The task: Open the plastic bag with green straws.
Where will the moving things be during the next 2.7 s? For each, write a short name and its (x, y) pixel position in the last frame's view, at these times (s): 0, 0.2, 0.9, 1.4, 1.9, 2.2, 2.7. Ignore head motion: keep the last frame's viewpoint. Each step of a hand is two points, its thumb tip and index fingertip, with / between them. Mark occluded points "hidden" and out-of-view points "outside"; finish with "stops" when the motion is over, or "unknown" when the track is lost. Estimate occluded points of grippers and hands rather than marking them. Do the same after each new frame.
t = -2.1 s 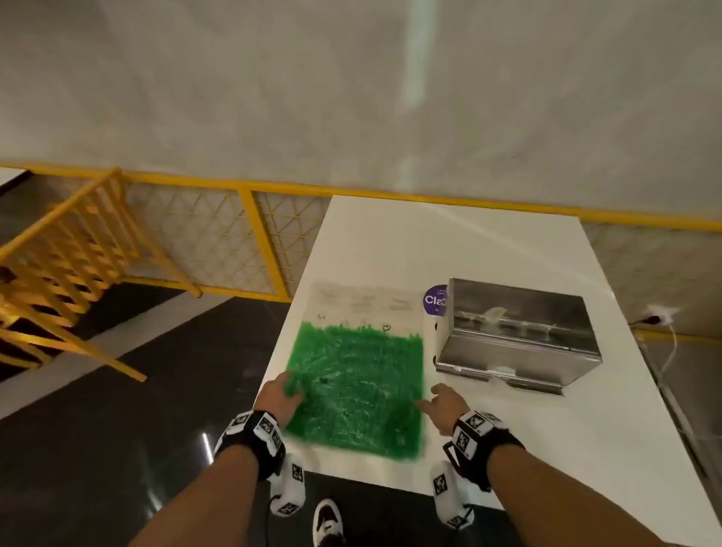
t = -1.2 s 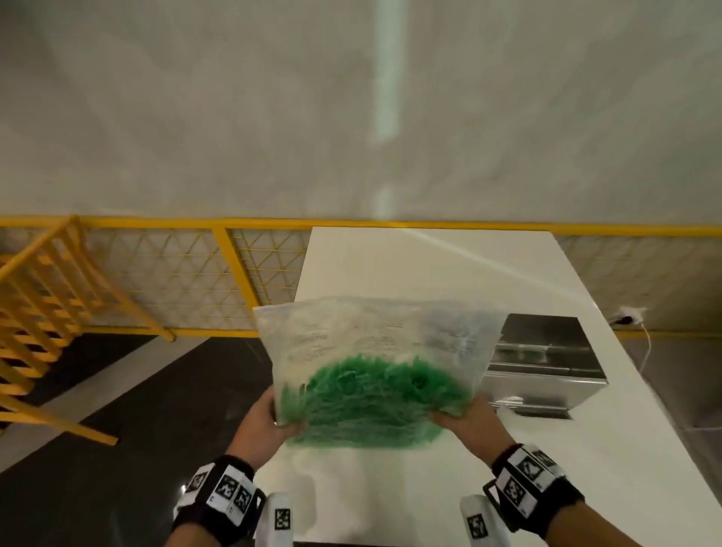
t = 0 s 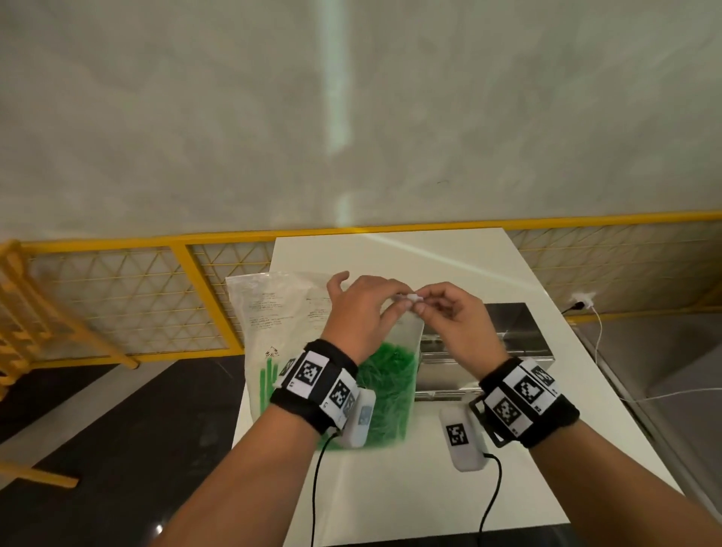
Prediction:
clear plastic zip bag: (322, 355) (322, 353) (357, 364) (360, 364) (366, 356) (364, 358) (360, 376)
bundle of green straws: (378, 395) (382, 392) (362, 399) (373, 398) (370, 386) stops
left hand: (411, 297)/(414, 289) (415, 297)/(416, 291) (243, 304)/(243, 299) (342, 403)/(333, 371) (322, 387)/(316, 369) (309, 396)/(305, 388) (330, 393)/(334, 388)
right hand: (414, 308)/(415, 297) (419, 302)/(420, 298) (471, 293)/(474, 294) (409, 362)/(415, 330) (412, 382)/(416, 349) (412, 378)/(414, 347) (399, 414)/(402, 372)

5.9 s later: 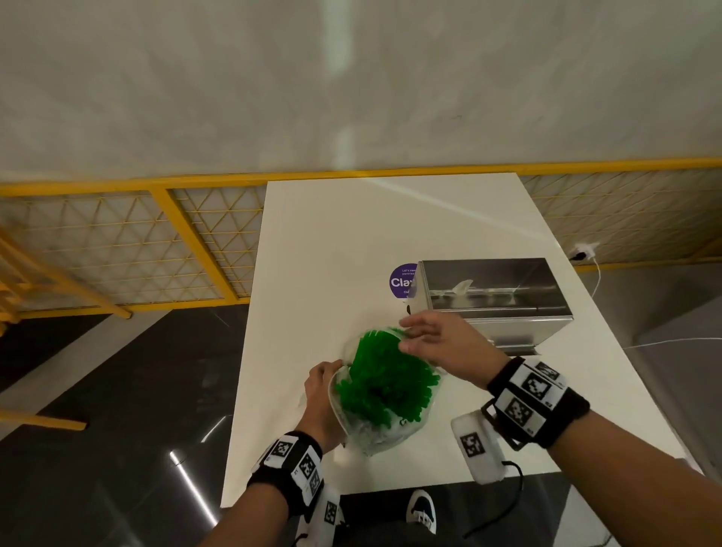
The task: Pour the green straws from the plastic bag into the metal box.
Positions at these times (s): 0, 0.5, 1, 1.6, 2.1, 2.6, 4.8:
clear plastic zip bag: (381, 406) (379, 412) (377, 420) (379, 419) (365, 426) (364, 432) (365, 417)
bundle of green straws: (386, 381) (382, 386) (394, 403) (389, 387) (366, 384) (366, 380) (359, 344)
left hand: (370, 410)/(353, 369) (357, 415)/(346, 364) (371, 396)/(360, 362) (358, 390)/(353, 376) (369, 422)/(344, 387) (370, 386)/(356, 358) (352, 396)/(347, 379)
right hand: (397, 339)/(393, 323) (403, 334)/(399, 330) (394, 340)/(388, 347) (430, 416)/(423, 330) (382, 416)/(381, 352) (377, 414)/(377, 350) (349, 390)/(371, 346)

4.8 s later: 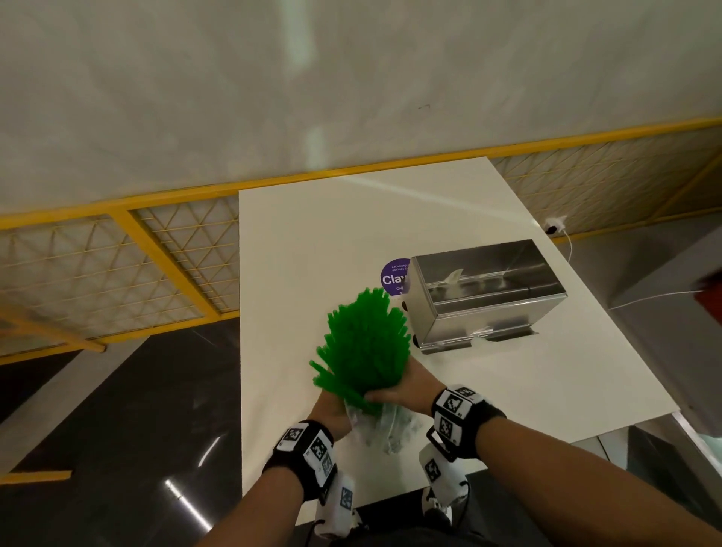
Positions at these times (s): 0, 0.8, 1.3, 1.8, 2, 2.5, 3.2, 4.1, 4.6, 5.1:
clear plastic zip bag: (381, 424) (408, 404) (420, 333) (416, 313) (407, 290) (424, 280) (435, 282) (434, 269) (434, 260) (445, 249)
bundle of green straws: (364, 350) (413, 317) (467, 254) (468, 251) (475, 264) (486, 270) (495, 268) (447, 272) (448, 264) (454, 264)
left hand: (364, 404)/(358, 389) (421, 382)/(402, 330) (446, 300)/(412, 261) (464, 291)/(428, 253) (467, 287)/(440, 249) (488, 292)/(464, 253) (489, 317)/(482, 260) (460, 307)/(387, 255) (433, 271)/(414, 236) (438, 255)/(411, 205)
right hand: (362, 400)/(375, 350) (398, 356)/(404, 319) (459, 267)/(466, 253) (468, 267)/(469, 263) (483, 266)/(452, 285) (507, 277)/(519, 288) (518, 285)/(547, 304) (477, 297)/(470, 263) (482, 298)/(473, 287) (488, 291)/(501, 270)

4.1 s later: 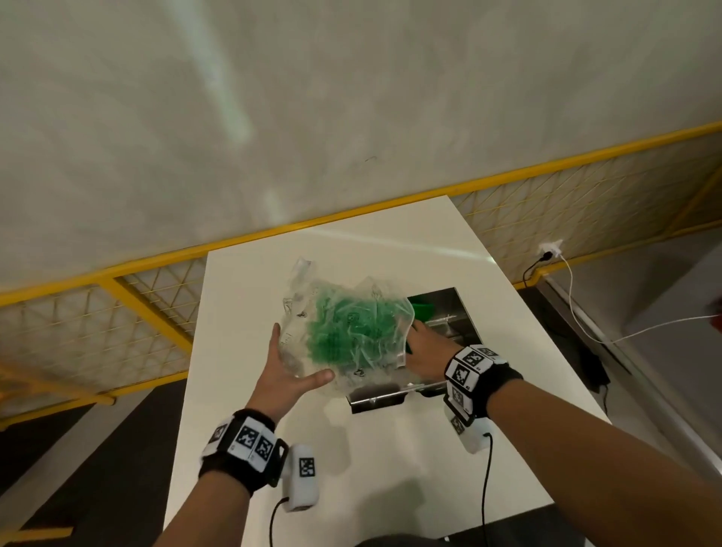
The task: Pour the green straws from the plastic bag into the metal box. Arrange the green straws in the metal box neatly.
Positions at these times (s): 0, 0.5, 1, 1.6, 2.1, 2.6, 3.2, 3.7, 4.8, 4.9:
clear plastic zip bag: (344, 327) (352, 315) (346, 308) (333, 312) (341, 307) (335, 291) (239, 281) (179, 314) (236, 373) (240, 378)
left hand: (339, 374)/(285, 319) (323, 335)/(308, 300) (315, 321)/(286, 275) (284, 349)/(231, 345) (300, 336)/(295, 324) (286, 296)/(268, 277) (186, 281)/(157, 268) (123, 325)/(133, 323) (216, 415)/(185, 417) (205, 417)/(166, 421)
right hand: (388, 354)/(389, 316) (388, 356)/(385, 343) (395, 348)/(411, 324) (460, 349)/(457, 328) (410, 344)/(405, 345) (415, 341)/(417, 344) (416, 341)/(418, 344) (417, 340)/(419, 343) (424, 344)/(424, 335) (437, 342)/(432, 324)

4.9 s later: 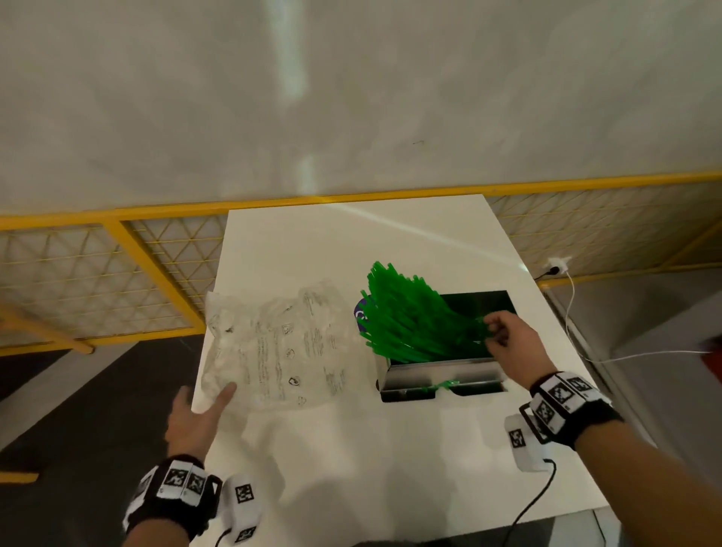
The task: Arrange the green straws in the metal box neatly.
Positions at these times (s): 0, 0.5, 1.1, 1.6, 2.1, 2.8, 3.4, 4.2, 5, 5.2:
left hand: (235, 387)/(188, 384) (410, 309)/(372, 292) (398, 321)/(388, 321) (398, 322)/(383, 315) (401, 322)/(384, 317) (404, 309)/(368, 287) (443, 334)/(425, 307) (416, 318)/(394, 291) (445, 330)/(435, 320) (426, 318)/(421, 311)
right hand: (488, 344)/(484, 325) (460, 346)/(454, 323) (435, 332)/(438, 327) (458, 339)/(452, 319) (449, 344)/(440, 309) (468, 343)/(461, 290) (442, 356)/(445, 321) (443, 335)/(441, 311) (429, 343)/(429, 324) (457, 346)/(449, 318)

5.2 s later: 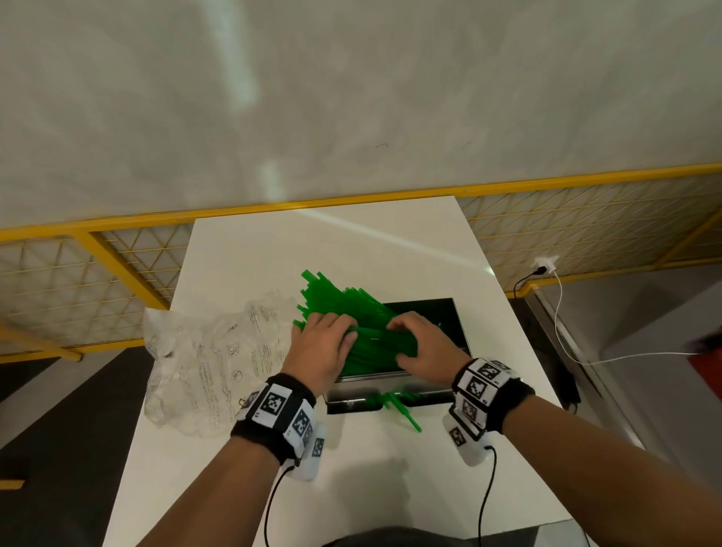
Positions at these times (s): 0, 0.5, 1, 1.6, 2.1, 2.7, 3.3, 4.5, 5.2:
left hand: (354, 330)/(354, 322) (355, 340)/(326, 298) (316, 320)/(283, 294) (396, 345)/(396, 292) (346, 345)/(355, 316) (374, 356)/(364, 323) (333, 325)/(308, 303) (328, 332)/(319, 322) (323, 330)/(304, 305)
right hand: (392, 357)/(386, 328) (393, 362)/(393, 343) (394, 361)/(390, 346) (387, 351)/(383, 339) (390, 358)/(385, 337) (403, 362)/(398, 337) (407, 360)/(403, 313) (383, 341)/(382, 310) (387, 355)/(381, 320)

